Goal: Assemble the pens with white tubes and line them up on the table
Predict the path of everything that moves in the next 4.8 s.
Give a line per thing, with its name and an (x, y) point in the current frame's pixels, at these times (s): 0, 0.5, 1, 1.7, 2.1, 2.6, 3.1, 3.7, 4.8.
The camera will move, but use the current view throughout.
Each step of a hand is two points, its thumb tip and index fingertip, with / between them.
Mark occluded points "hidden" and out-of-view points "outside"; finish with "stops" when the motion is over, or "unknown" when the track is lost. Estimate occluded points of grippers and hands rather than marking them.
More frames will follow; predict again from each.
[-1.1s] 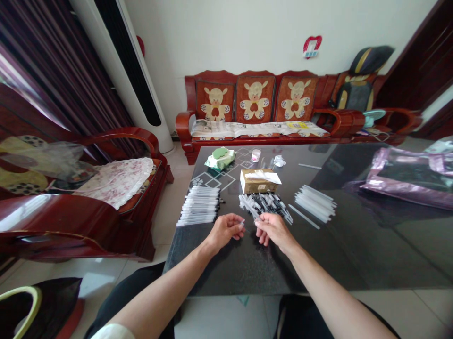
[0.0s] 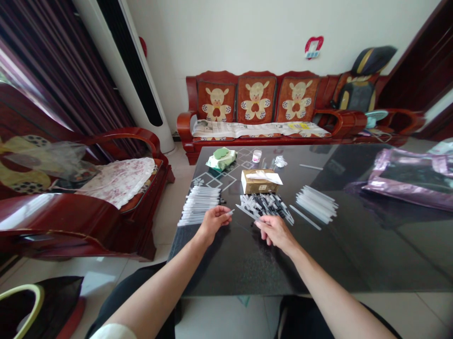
white pen tube: (248, 214) (243, 217) (242, 219) (235, 219) (233, 220) (233, 220) (235, 220) (234, 222) (242, 237)
left hand: (233, 214)/(230, 212) (228, 210)/(228, 207) (231, 211)/(232, 210) (226, 207)/(226, 206) (224, 207)/(225, 206) (224, 207)/(224, 205) (225, 208)/(226, 204) (227, 210)/(233, 210) (245, 241)/(252, 239)
right hand: (258, 222)/(258, 231) (256, 225)/(254, 231) (255, 227)/(252, 232) (246, 229)/(245, 236) (243, 230)/(244, 238) (243, 228)/(242, 238) (246, 226)/(244, 236) (240, 228)/(240, 240) (247, 236)/(248, 247)

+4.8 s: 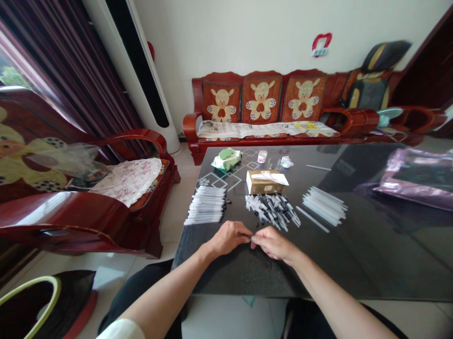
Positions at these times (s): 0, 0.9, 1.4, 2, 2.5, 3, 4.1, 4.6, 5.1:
white pen tube: (248, 237) (206, 223) (210, 223) (207, 223) (203, 223) (203, 223) (203, 223) (203, 223) hidden
white pen tube: (312, 219) (312, 219) (312, 219) (307, 214) (247, 227) (240, 223) (241, 223) (235, 216) (219, 204)
thin pen refill: hidden hidden hidden hidden hidden hidden hidden (279, 215) (267, 225)
left hand: (251, 241)/(258, 240) (199, 222)/(206, 221) (202, 224)/(209, 220) (225, 216)/(225, 216) (253, 231)/(253, 234) (246, 222)/(245, 227) (247, 222)/(246, 227) (239, 215)/(240, 217) (222, 202)/(224, 203)
right hand: (252, 236)/(254, 248) (293, 208)/(289, 212) unknown

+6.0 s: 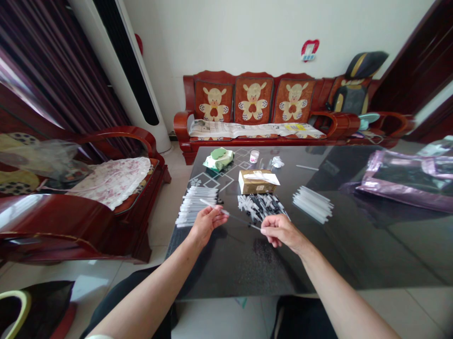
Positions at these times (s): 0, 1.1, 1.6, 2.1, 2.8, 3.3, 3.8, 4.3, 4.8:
white pen tube: (214, 207) (236, 225) (236, 225) (233, 223) (231, 218) stops
left hand: (221, 208)/(222, 208) (240, 225)/(241, 225) (240, 224)/(240, 226) (239, 222)/(239, 223) (236, 218)/(235, 219) stops
right hand: (262, 230)/(264, 234) (261, 225)/(263, 229) (271, 219)/(270, 221) (272, 221)/(271, 221) (248, 232)/(249, 229) (247, 231)/(249, 229) (247, 230)/(249, 228) (248, 225)/(248, 233) (248, 225)/(247, 233)

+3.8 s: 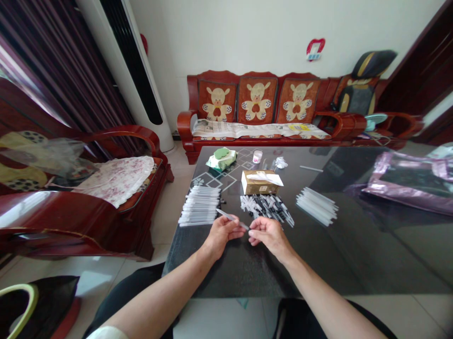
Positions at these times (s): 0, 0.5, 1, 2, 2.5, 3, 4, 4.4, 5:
white pen tube: (234, 219) (233, 219) (233, 219) (233, 219) (234, 219) (235, 220) (265, 203) (259, 205) (249, 208)
left hand: (239, 220)/(238, 220) (239, 220)/(238, 218) (239, 219)/(237, 219) (238, 220)/(238, 219) (239, 219)/(238, 219) (240, 222)/(239, 221) (244, 225)/(250, 212) (245, 207)/(246, 203) (230, 209)/(231, 205)
right hand: (249, 231)/(251, 229) (251, 225)/(250, 234) (251, 226)/(249, 234) (251, 227)/(249, 230) (250, 229)/(249, 233) (250, 226)/(248, 237) (273, 213)/(273, 218) (267, 214)/(267, 220) (260, 219)/(261, 227)

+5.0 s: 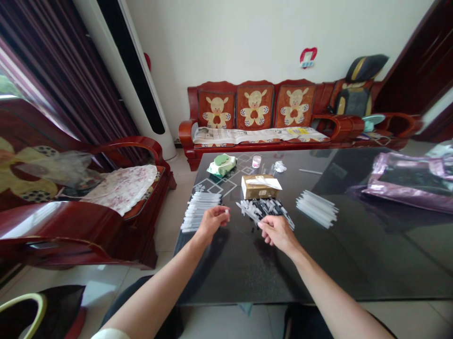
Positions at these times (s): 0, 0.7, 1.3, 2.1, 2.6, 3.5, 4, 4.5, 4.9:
white pen tube: (248, 213) (237, 223) (236, 224) (235, 229) (236, 229) (238, 240) (208, 236) (203, 231) (201, 232)
clear pen tip: (227, 212) (224, 214) (227, 218) (227, 224) (228, 226) hidden hidden hidden hidden
left hand: (230, 213)/(231, 210) (222, 211)/(221, 209) (228, 215)/(226, 216) (230, 219)/(227, 225) (230, 220)/(228, 226) (236, 239)/(241, 231) (216, 236)/(219, 237) (204, 230)/(213, 229) (232, 236)/(235, 232)
right hand: (260, 223)/(261, 231) (253, 232)/(254, 238) (248, 232)/(249, 237) (244, 235)/(247, 244) (245, 234)/(245, 246) (246, 238)/(247, 241) (277, 215)/(277, 219) (288, 213)/(287, 216) (298, 220)/(298, 223)

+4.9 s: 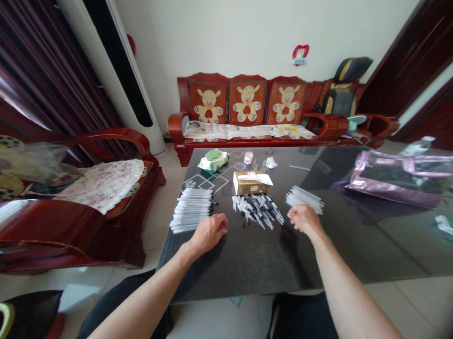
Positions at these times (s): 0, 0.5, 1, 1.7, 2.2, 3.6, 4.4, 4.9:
thin pen refill: hidden (269, 223) (229, 226) (229, 226) (230, 229) (243, 250) (248, 227) hidden
left hand: (223, 232)/(226, 228) (236, 240)/(241, 237) (236, 223)/(235, 227) (232, 221)/(231, 224) (235, 225)/(234, 226) (250, 244)/(254, 249) (243, 236)/(247, 220) (244, 239)/(248, 220)
right hand: (288, 214)/(287, 218) (274, 224)/(274, 227) (242, 242)/(244, 244) (277, 211)/(275, 213) (305, 212)/(305, 210) (259, 212)/(257, 218) (258, 213)/(255, 217) (256, 214)/(253, 218)

